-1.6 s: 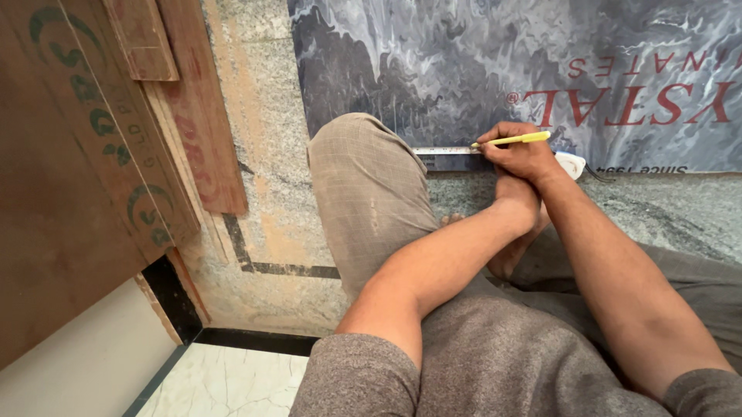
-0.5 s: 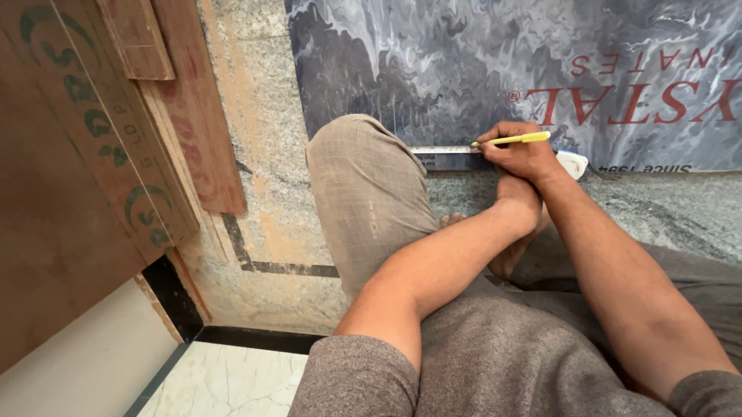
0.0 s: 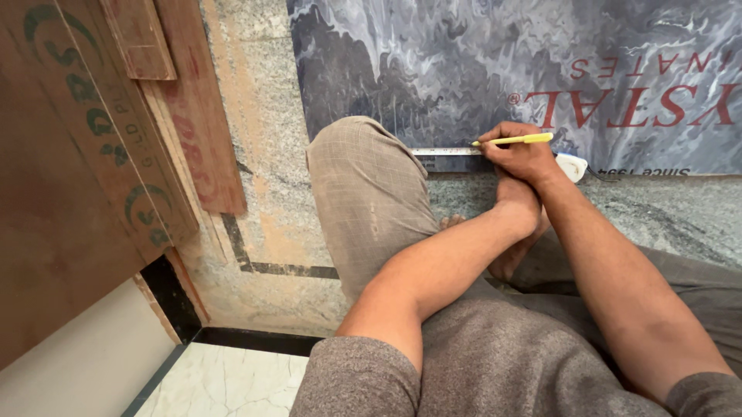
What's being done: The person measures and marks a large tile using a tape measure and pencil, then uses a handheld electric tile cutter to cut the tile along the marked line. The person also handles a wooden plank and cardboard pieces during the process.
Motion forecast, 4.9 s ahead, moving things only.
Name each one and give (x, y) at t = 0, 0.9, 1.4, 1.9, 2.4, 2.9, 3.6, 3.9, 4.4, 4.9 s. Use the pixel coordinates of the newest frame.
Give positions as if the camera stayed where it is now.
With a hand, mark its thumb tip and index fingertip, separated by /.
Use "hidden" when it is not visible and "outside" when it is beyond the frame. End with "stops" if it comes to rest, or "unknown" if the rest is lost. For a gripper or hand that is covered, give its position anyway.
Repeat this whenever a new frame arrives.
yellow pen: (516, 140) (515, 142) (536, 132) (514, 145) (511, 147) (518, 148) (518, 149) (518, 148) (520, 148) (563, 130)
white and blue tape measure: (570, 167) (571, 168) (576, 168) (574, 176) (575, 176) (576, 175) (577, 176) (577, 176) (577, 177) (554, 179)
left hand: (538, 202)/(538, 183) (538, 203)/(538, 186) (541, 205)/(541, 190) (544, 211)/(545, 198) unknown
right hand: (484, 148)/(482, 142) (485, 148)/(483, 143) (497, 137)/(496, 133) (485, 149)/(483, 144) (485, 150)/(483, 145) (488, 151)/(487, 146) (489, 153)/(489, 147) (489, 151)/(489, 146) (490, 152)/(490, 147) (534, 123)/(526, 112)

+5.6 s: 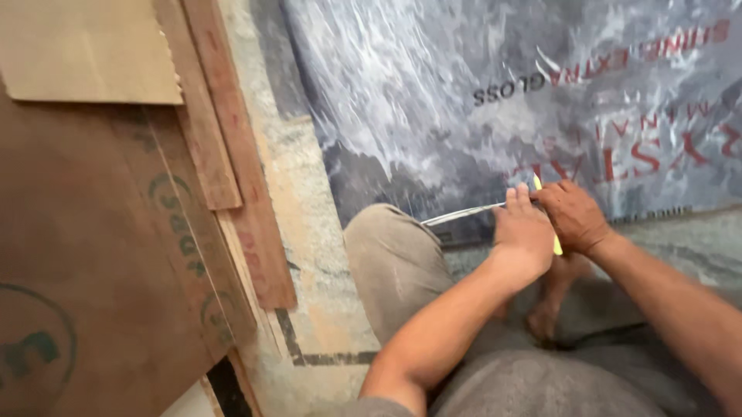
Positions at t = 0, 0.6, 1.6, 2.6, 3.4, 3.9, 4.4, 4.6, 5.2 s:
yellow pen: (548, 215) (599, 117) (622, 105) (612, 95) (578, 253) (585, 235) (574, 226) (563, 213) (572, 219)
white and blue tape measure: (543, 204) (600, 112) (619, 90) (603, 90) (558, 281) stops
long plywood plank: (199, 110) (199, 110) (199, 110) (199, 110) (144, 47) (158, 66) (132, 27) (139, 17) (160, 28)
tan cardboard piece: (87, 46) (87, 46) (87, 46) (87, 46) (87, 46) (87, 46) (87, 46) (87, 46) (125, 21)
left hand: (547, 236)/(529, 196) (364, 163)/(323, 154) (379, 152)/(336, 144) (378, 147)/(337, 129) (258, 182)/(209, 184) (260, 186)/(212, 176) (239, 158)/(222, 156) (268, 144)/(250, 142) (188, 67)/(191, 96)
right hand: (540, 215)/(533, 196) (579, 113)/(599, 97) (609, 99)/(638, 78) (605, 95)/(630, 81) (562, 250)/(618, 253) (560, 221)/(609, 225) (548, 211)/(591, 215) (537, 200)/(581, 201) (549, 206)/(590, 207)

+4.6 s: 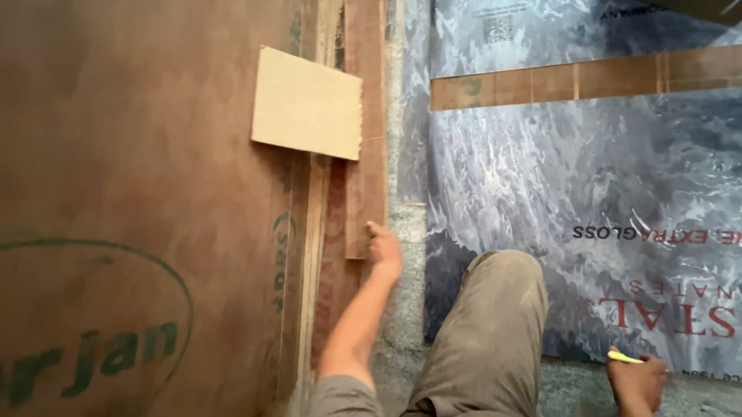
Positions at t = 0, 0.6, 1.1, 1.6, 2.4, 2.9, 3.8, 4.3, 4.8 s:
yellow pen: (631, 360) (636, 368) (641, 377) (637, 368) hidden hidden hidden hidden hidden
long plywood plank: (369, 122) (376, 131) (376, 131) (376, 131) (411, 132) (452, 170) (526, 184) (555, 192) (564, 194)
tan cardboard piece: (308, 104) (324, 110) (295, 120) (294, 131) stops
left hand: (377, 221)/(362, 216) (340, 148)/(324, 166) (292, 160)/(294, 164) (363, 180)/(318, 190) (418, 231)/(358, 212) (462, 280)/(397, 254) (469, 163)/(471, 175) (513, 220)/(507, 230) (492, 188)/(475, 202)
right hand: (607, 340)/(648, 353) (614, 349)/(654, 361) (619, 357)/(659, 371) (615, 343)/(648, 349) (497, 406)/(507, 403) (562, 385)/(572, 363) (599, 401)/(632, 381) outside (554, 386)/(558, 404)

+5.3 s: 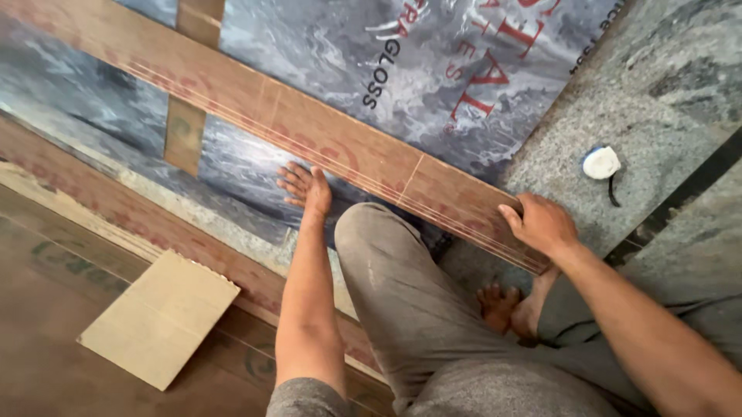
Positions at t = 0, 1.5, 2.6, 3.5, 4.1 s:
long plywood plank: (278, 116) (287, 120) (290, 124) (258, 99) (272, 97)
left hand: (315, 163)/(285, 161) (306, 169)/(280, 165) (308, 173)/(280, 168) (318, 120)/(273, 140) (296, 79)/(256, 119)
right hand: (503, 209)/(521, 206) (471, 241)/(499, 197) (452, 238)/(468, 200) (454, 225)/(470, 192) (457, 228)/(476, 198)

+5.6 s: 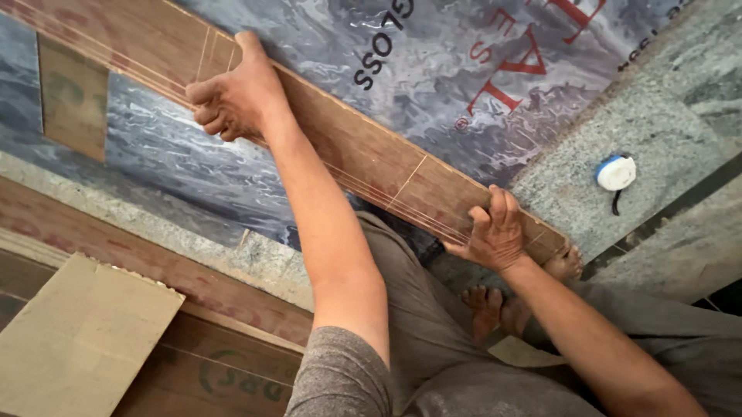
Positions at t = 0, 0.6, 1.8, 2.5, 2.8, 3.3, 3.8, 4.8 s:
long plywood plank: (255, 98) (259, 94) (246, 80) (232, 70) (258, 85) (291, 101) (311, 109) (304, 105)
left hand: (243, 36)/(201, 91) (238, 34)/(196, 90) (240, 28)/(198, 84) (249, 33)/(209, 85) (250, 36)/(210, 87) (250, 35)/(211, 88) (252, 36)/(215, 86) (253, 37)/(209, 88)

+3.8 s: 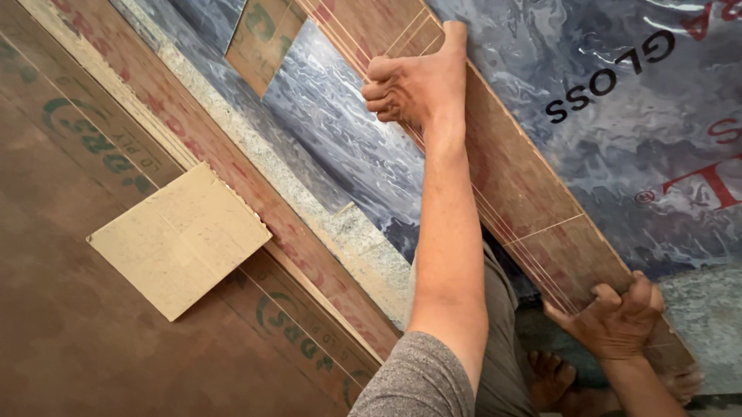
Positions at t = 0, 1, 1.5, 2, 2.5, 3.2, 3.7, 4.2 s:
long plywood plank: (470, 116) (465, 109) (470, 116) (475, 117) (476, 118) (476, 120) (488, 145) (472, 131)
left hand: (452, 26)/(392, 64) (452, 27)/(386, 64) (456, 26)/(392, 65) (454, 25)/(394, 64) (454, 27)/(396, 65) (455, 27)/(400, 68) (442, 17)/(379, 58) (417, 9)/(379, 51)

